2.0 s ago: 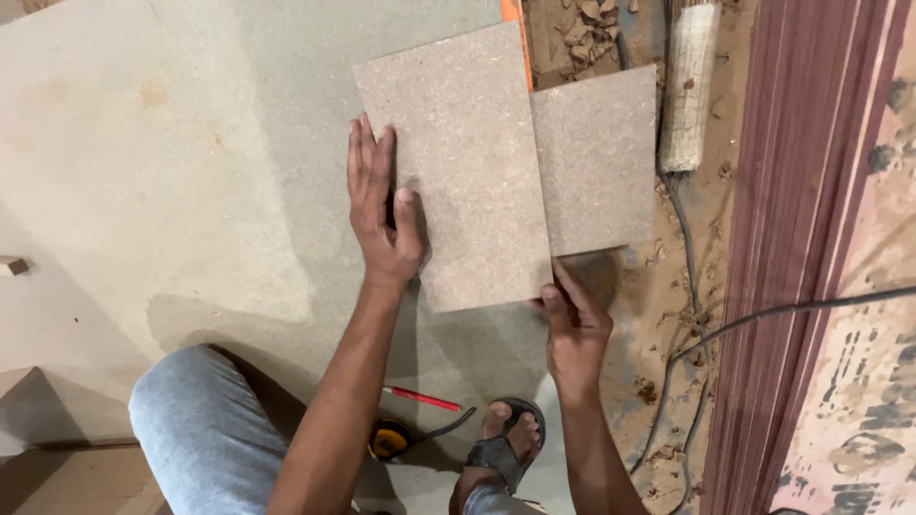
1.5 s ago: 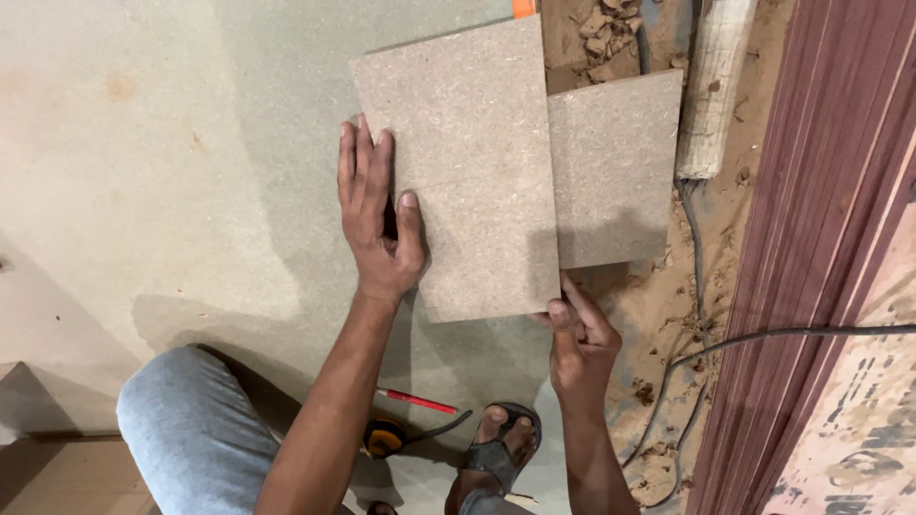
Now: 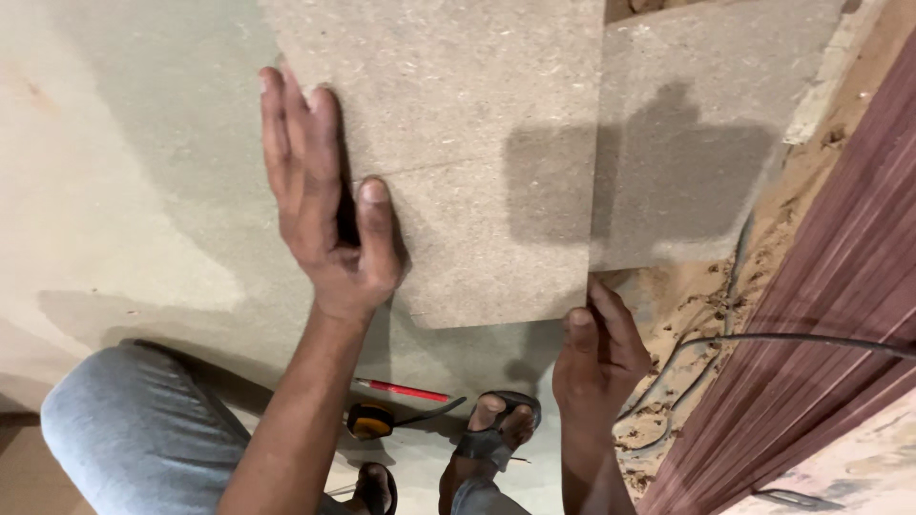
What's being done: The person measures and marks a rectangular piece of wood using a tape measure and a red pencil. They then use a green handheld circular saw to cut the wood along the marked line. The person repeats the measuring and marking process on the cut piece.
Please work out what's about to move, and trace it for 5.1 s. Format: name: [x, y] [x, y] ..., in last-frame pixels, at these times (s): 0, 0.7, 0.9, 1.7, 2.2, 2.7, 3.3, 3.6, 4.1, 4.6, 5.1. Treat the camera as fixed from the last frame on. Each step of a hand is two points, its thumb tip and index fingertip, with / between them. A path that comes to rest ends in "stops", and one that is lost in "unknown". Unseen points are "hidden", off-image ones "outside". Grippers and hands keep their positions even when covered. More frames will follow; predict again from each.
rectangular fibreboard piece with pencil line: [458, 143] [444, 128] [449, 122] [453, 143] [461, 179] [418, 220] [423, 138] [426, 155] [411, 156] [415, 155] [421, 143]
green circular saw: hidden hidden hidden hidden hidden outside outside outside [671, 413] [668, 364] [673, 332]
left hand: [373, 176]/[324, 90] [368, 166]/[315, 86] [375, 158]/[325, 73] [368, 176]/[324, 94] [385, 207]/[345, 133] [525, 231]/[506, 163] [524, 179]/[508, 96] [520, 173]/[510, 83] [515, 165]/[498, 71] [521, 161]/[506, 59] [524, 159]/[506, 56]
right hand: [582, 313]/[591, 280] [577, 309]/[585, 284] [577, 300]/[582, 276] [573, 298]/[580, 276] [568, 325]/[578, 288] outside outside unknown

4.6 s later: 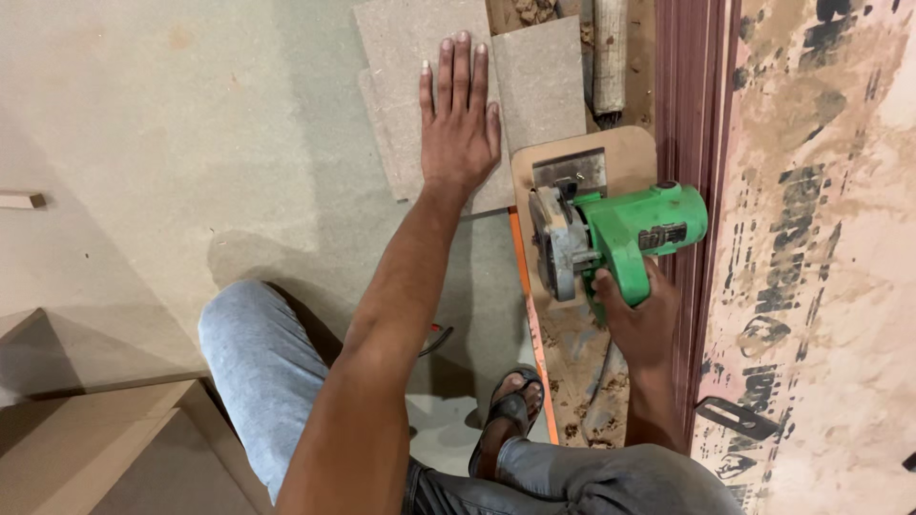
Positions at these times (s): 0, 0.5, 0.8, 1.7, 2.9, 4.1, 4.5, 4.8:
rectangular fibreboard piece with pencil line: [434, 103] [436, 89] [433, 89] [421, 79] [441, 101] hidden [439, 112] [399, 125]
green circular saw: [604, 233] [603, 212] [603, 204] [599, 113] outside outside outside outside
right hand: [599, 267]/[608, 262] [598, 251]/[602, 246] [597, 245]/[603, 245] [595, 153]/[597, 153] outside outside [642, 49]/[636, 37] [536, 111]/[536, 87]

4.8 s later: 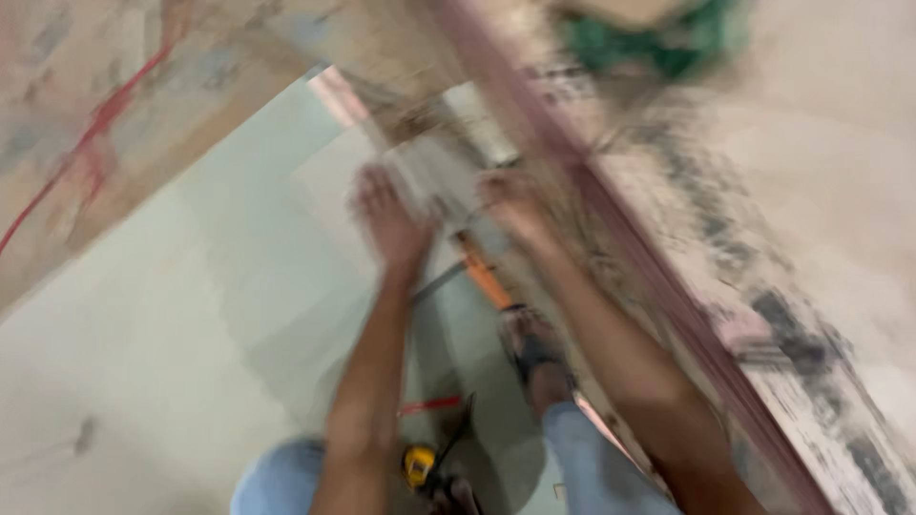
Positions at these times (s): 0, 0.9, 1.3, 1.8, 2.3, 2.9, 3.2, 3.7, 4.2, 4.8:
rectangular fibreboard piece with pencil line: [369, 215] [240, 272] stops
squarish fibreboard piece: [422, 179] [414, 194] [385, 199] [389, 196] [403, 210] [367, 204] [372, 205] [433, 198] [424, 191] [424, 191]
yellow and black tape measure: [419, 465] [419, 465] [419, 465] [419, 465] [419, 465] [419, 465] [419, 465] [419, 465] [419, 465] [400, 421]
red pencil: [431, 405] [431, 405] [431, 405] [431, 405] [431, 405] [431, 405] [431, 405] [431, 405] [431, 405] [398, 331]
left hand: [437, 201]/[381, 164] [401, 243]/[371, 226] [359, 223]/[330, 207] [370, 224]/[336, 205] [318, 216]/[334, 196] [300, 184]/[316, 166] [325, 181]/[323, 160] [385, 207]/[371, 186] [361, 305]/[358, 295] [430, 407]/[420, 374]
right hand: [489, 195]/[484, 179] [471, 173]/[467, 145] [466, 190]/[456, 165] [449, 200]/[448, 167] [476, 179]/[473, 161] [439, 235]/[436, 213] [425, 264]/[433, 224] [453, 209]/[458, 178] [488, 236]/[490, 220] [427, 329]/[417, 317]

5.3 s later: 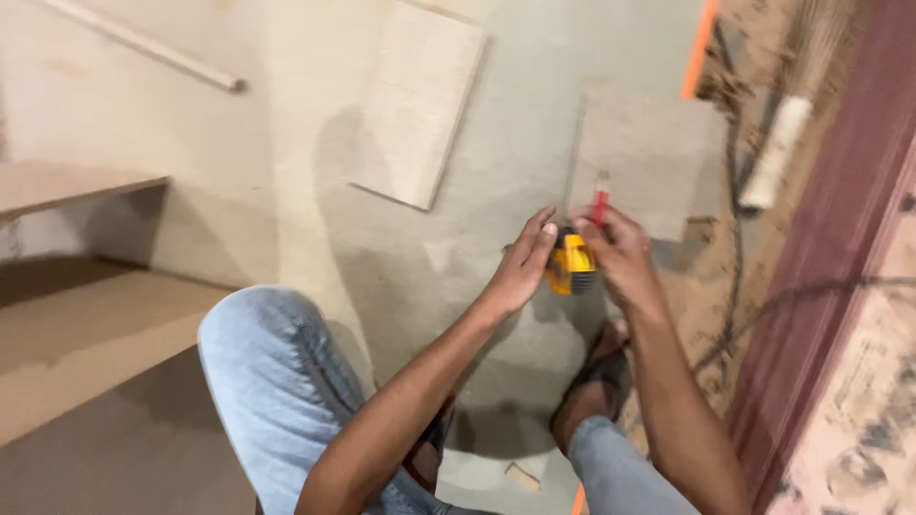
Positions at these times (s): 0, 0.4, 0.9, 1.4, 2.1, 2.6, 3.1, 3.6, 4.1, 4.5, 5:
yellow and black tape measure: [570, 260] [582, 248] [591, 197] [627, 255] [688, 267] [693, 277] [696, 279] [698, 281] [701, 281] [701, 284] [723, 281]
red pencil: [601, 203] [598, 222] [720, 207] [736, 130] [675, 266] [684, 270] [692, 267] [694, 268] [697, 266] [697, 267] [719, 266]
left hand: [555, 238]/[551, 206] [584, 268]/[569, 222] [574, 218]/[571, 187] [619, 237]/[614, 231] [667, 167]/[656, 169] [621, 223]/[645, 174] [615, 222]/[638, 172] [613, 222]/[638, 172] [614, 222]/[639, 170] [614, 220]/[640, 170] [629, 220]/[638, 172]
right hand: [577, 221]/[569, 216] [580, 243]/[570, 233] [690, 216]/[687, 206] [695, 142]/[707, 124] [646, 275]/[663, 252] [655, 282]/[660, 264] [667, 286]/[661, 262] [669, 287]/[662, 262] [670, 286]/[663, 262] [670, 286]/[665, 263] [690, 275]/[700, 247]

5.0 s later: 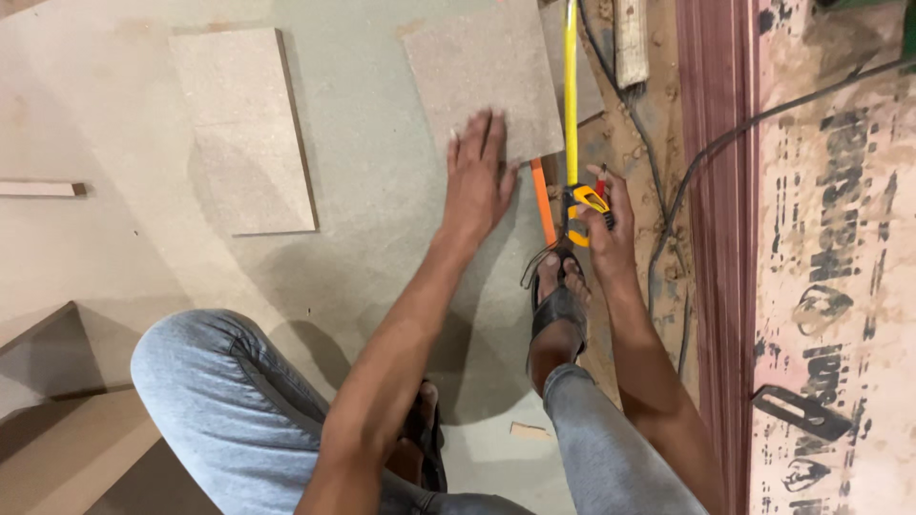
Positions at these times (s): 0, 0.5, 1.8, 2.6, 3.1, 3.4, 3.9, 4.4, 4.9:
yellow and black tape measure: [585, 213] [503, 179] [437, 161] [427, 164] [425, 162] [426, 165] [427, 167] [423, 163] [421, 162]
red pencil: [601, 186] [539, 151] [599, 118] [576, 123] [590, 96] [607, 100] [579, 122] [576, 124] [543, 143]
left hand: [515, 167]/[501, 117] [513, 174]/[510, 154] [448, 157]/[437, 149] [444, 161]/[432, 154] [440, 162]/[429, 157] [441, 164]/[428, 160] [440, 165]/[428, 162] [437, 162]/[426, 157] [436, 160]/[425, 155]
right hand: [584, 203]/[586, 168] [526, 166]/[517, 158] [586, 116]/[583, 102] [563, 118]/[563, 104] [582, 111]/[589, 70] [603, 92]/[595, 72] [556, 117]/[557, 108] [554, 118]/[557, 106] [538, 138]/[523, 120]

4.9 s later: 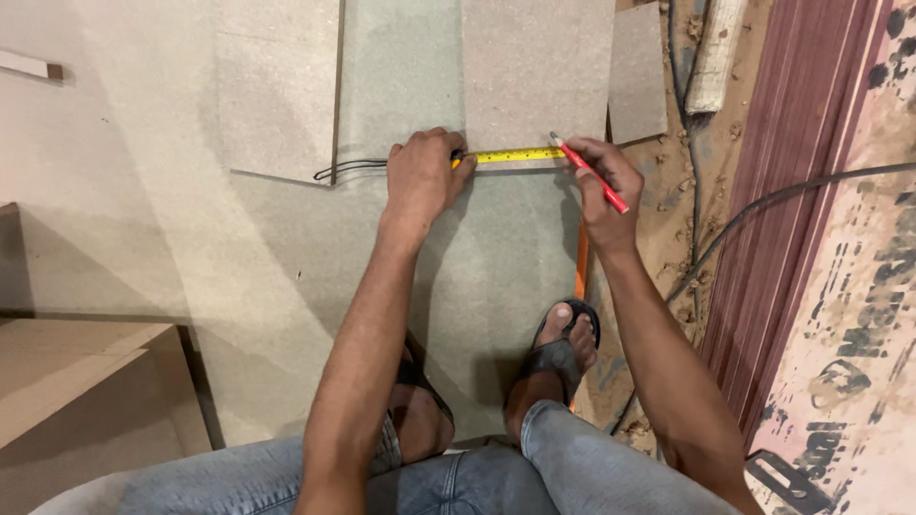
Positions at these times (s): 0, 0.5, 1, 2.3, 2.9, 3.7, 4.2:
red pencil: [591, 173] [615, 168] [611, 167] [647, 166] [663, 168] [608, 175] [609, 173]
right hand: [587, 167]/[576, 145] [585, 165]/[581, 159] [583, 164]/[577, 158] [620, 148]/[605, 157] [649, 137]/[631, 145] [599, 151]/[607, 141] [602, 148]/[603, 139]

